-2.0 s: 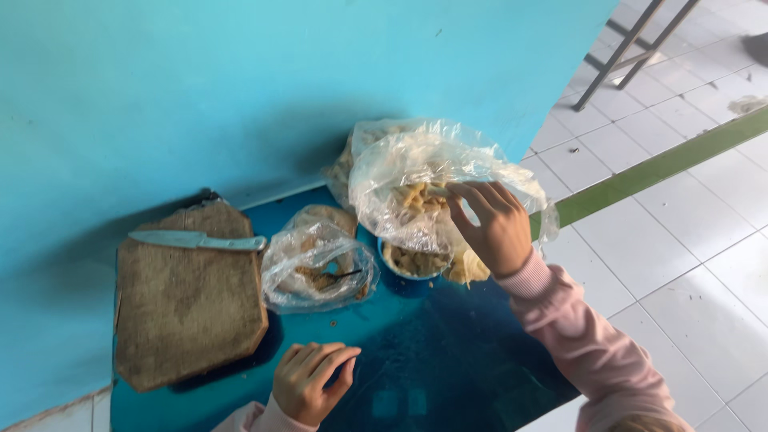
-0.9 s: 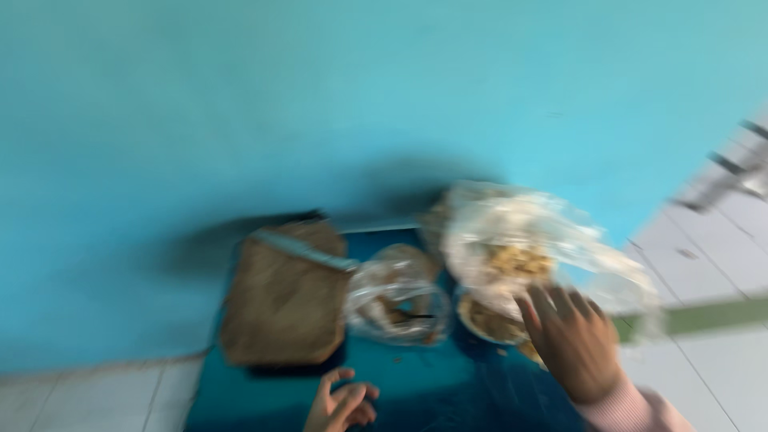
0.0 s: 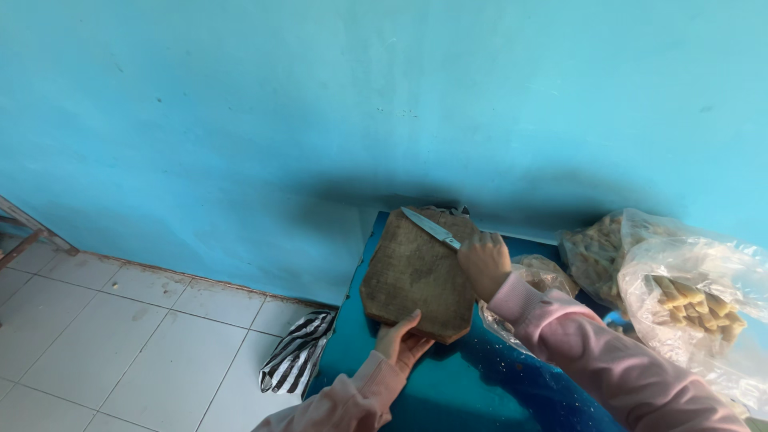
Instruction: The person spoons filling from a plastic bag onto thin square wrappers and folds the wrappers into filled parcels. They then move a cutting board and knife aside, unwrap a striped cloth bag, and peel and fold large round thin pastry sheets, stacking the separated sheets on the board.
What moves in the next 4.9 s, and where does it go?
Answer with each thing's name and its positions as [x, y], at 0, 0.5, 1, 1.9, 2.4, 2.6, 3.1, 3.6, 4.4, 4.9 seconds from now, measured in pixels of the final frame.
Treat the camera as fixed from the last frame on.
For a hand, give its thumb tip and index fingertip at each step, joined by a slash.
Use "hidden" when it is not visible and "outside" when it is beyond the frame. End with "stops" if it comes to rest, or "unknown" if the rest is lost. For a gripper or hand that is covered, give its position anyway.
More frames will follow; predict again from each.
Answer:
wooden cutting board: [420, 276] [353, 347] outside outside outside stops
kitchen knife: [446, 238] [411, 240] outside outside outside outside outside outside stops
black and white striped bag: hidden [421, 275] [421, 275] [421, 275] [421, 275] [421, 275] [438, 264] [445, 281] [443, 293] [441, 332]
left hand: [418, 303]/[411, 299] [282, 375]/[298, 341] outside/[390, 428] outside [440, 363]/[423, 357] [461, 328]/[447, 303] [477, 318]/[478, 317] [520, 414]/[516, 398] [352, 285]/[357, 280] [418, 359]/[406, 343]
right hand: [463, 241]/[465, 240] [449, 275]/[459, 258] outside outside outside outside outside [491, 322]/[494, 267] [516, 295]/[505, 250] [484, 391]/[479, 369]

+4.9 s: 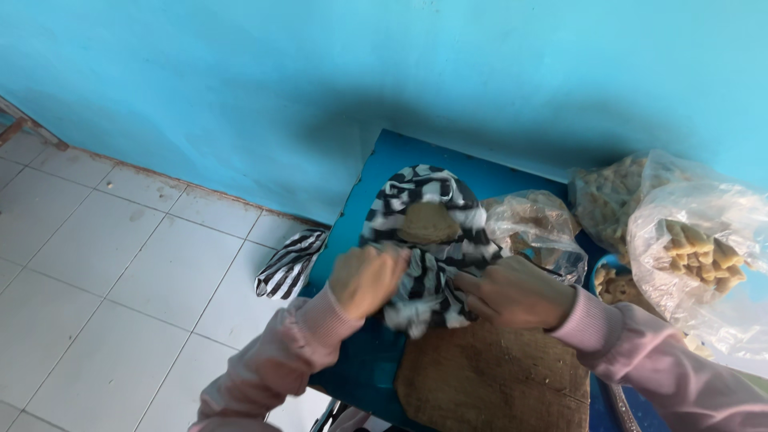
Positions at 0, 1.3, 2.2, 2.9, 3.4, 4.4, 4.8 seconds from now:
black and white striped bag: [428, 246] [432, 219] [424, 218] [425, 218] [424, 217] [419, 215] [419, 203]
left hand: [403, 259]/[394, 245] [418, 249]/[426, 239] [415, 252]/[430, 227] [419, 258]/[430, 238] [407, 241]/[414, 204] [409, 228]/[416, 184] [409, 224]/[416, 178]
right hand: [458, 289]/[456, 273] [433, 219]/[415, 189] [414, 213]/[404, 177] [399, 203]/[395, 181] [397, 194]/[401, 186] [406, 172]/[412, 170] [414, 135]/[419, 138]

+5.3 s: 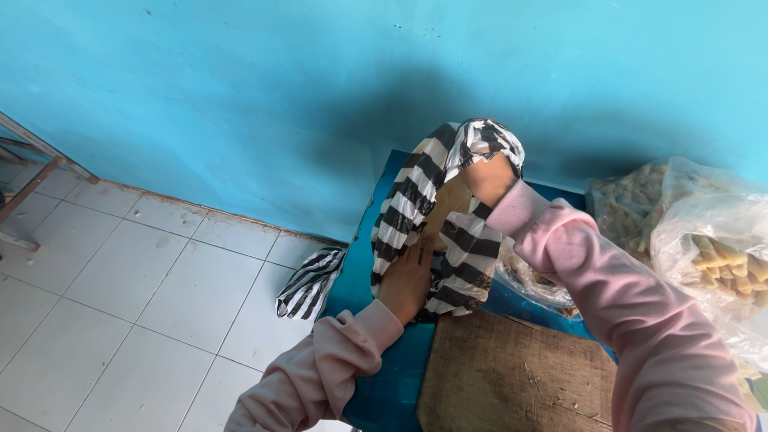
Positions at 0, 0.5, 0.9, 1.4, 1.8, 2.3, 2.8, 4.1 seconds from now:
black and white striped bag: [442, 222] [441, 223] [428, 239] stops
stack of round pastry sheets: [450, 204] [448, 218] [440, 209] [468, 375] outside outside [541, 415] outside
left hand: [430, 261]/[436, 217] [442, 262]/[436, 217] [438, 213]/[447, 201] [414, 365]/[456, 335] [504, 423]/[562, 422] [521, 419]/[569, 411] [498, 406]/[534, 384] [492, 395]/[586, 418]
right hand: [439, 137]/[438, 137] [433, 139]/[428, 134] [412, 169]/[421, 162] outside outside outside outside [639, 415]/[620, 386]

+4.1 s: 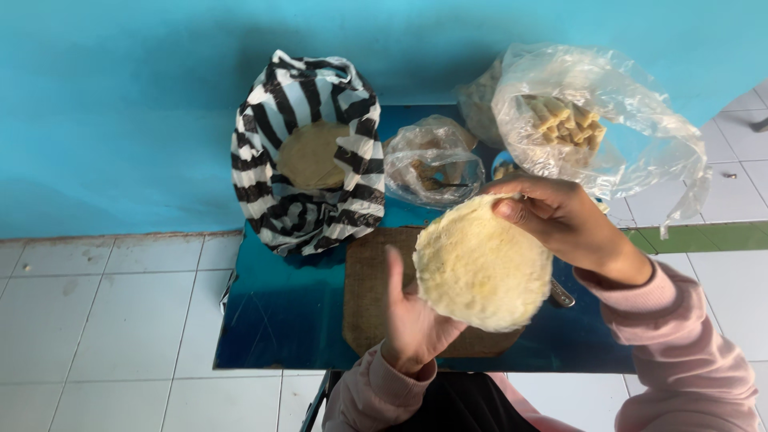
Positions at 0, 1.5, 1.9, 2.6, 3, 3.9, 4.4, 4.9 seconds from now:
stack of round pastry sheets: [482, 264] [417, 264] [428, 263] [431, 251] [439, 253] [461, 246] [454, 248] [438, 249]
left hand: [389, 252]/[468, 238] [384, 287]/[415, 247] [394, 277]/[427, 242] [437, 287]/[445, 256] [425, 285]/[440, 251] [425, 279]/[450, 248] [422, 281]/[438, 246] [424, 281]/[437, 252]
right hand: [502, 213]/[486, 198] [457, 327]/[456, 314] [451, 305]/[438, 283] [451, 283]/[445, 271] [461, 281]/[449, 266] [456, 296]/[441, 268] [471, 278]/[459, 255] [456, 258]/[460, 245]

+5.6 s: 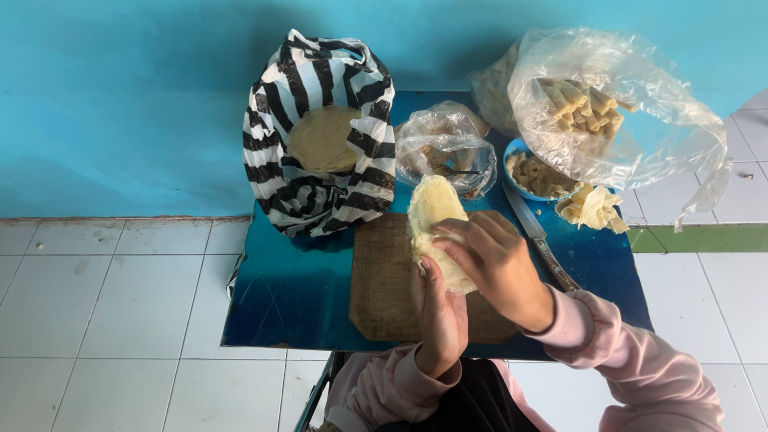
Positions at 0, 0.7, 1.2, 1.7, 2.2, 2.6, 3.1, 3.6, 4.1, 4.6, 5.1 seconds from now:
stack of round pastry sheets: [440, 230] [442, 235] [430, 250] [377, 269] [320, 264] [343, 254] [354, 256] [359, 254] [357, 258] [356, 265] [378, 265]
thin round pastry sheet: hidden [458, 230] [479, 205] [502, 162] [443, 286] [458, 264] [460, 264] [460, 264] [455, 260] [433, 270] [406, 267]
left hand: [422, 262]/[440, 232] [410, 264]/[429, 231] [376, 275]/[399, 237] [316, 296]/[340, 258] [268, 303]/[281, 264] [289, 287]/[308, 249] [301, 290]/[318, 253] [307, 286]/[323, 249] [306, 290]/[324, 252] [303, 299]/[325, 258] [326, 300]/[349, 259]
right hand: [442, 252]/[447, 229] [472, 199]/[474, 196] [502, 158]/[504, 159] [531, 101]/[537, 98] [438, 242]/[436, 231] [445, 228]/[450, 218] [450, 227]/[463, 197] [455, 218]/[458, 208] [451, 259]/[450, 250] [421, 256]/[395, 237] [439, 226]/[428, 208]

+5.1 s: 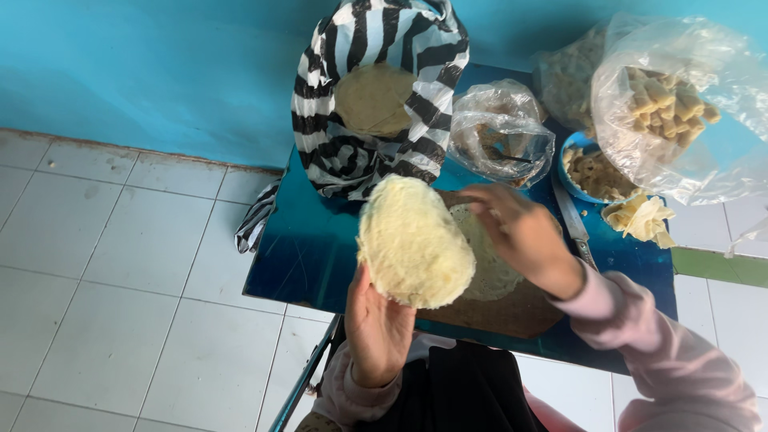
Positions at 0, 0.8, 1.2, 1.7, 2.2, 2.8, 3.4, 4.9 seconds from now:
stack of round pastry sheets: [414, 242] [434, 240] [430, 239] [433, 229] [433, 233] [433, 233] [437, 235] [399, 236]
thin round pastry sheet: hidden hidden hidden hidden hidden [446, 238] [452, 236] [518, 153]
left hand: [360, 267]/[386, 231] [394, 269]/[425, 234] [424, 279]/[425, 242] [413, 256]/[424, 226] [428, 269]/[429, 237] [416, 266]/[422, 231] [411, 264]/[425, 234] [381, 277]/[363, 251]
right hand: [478, 214]/[470, 194] [464, 293]/[451, 278] [452, 267]/[452, 254] [443, 268]/[451, 251] [456, 257]/[451, 225] [467, 221]/[466, 197] [455, 203]/[460, 193] [554, 103]/[566, 97]

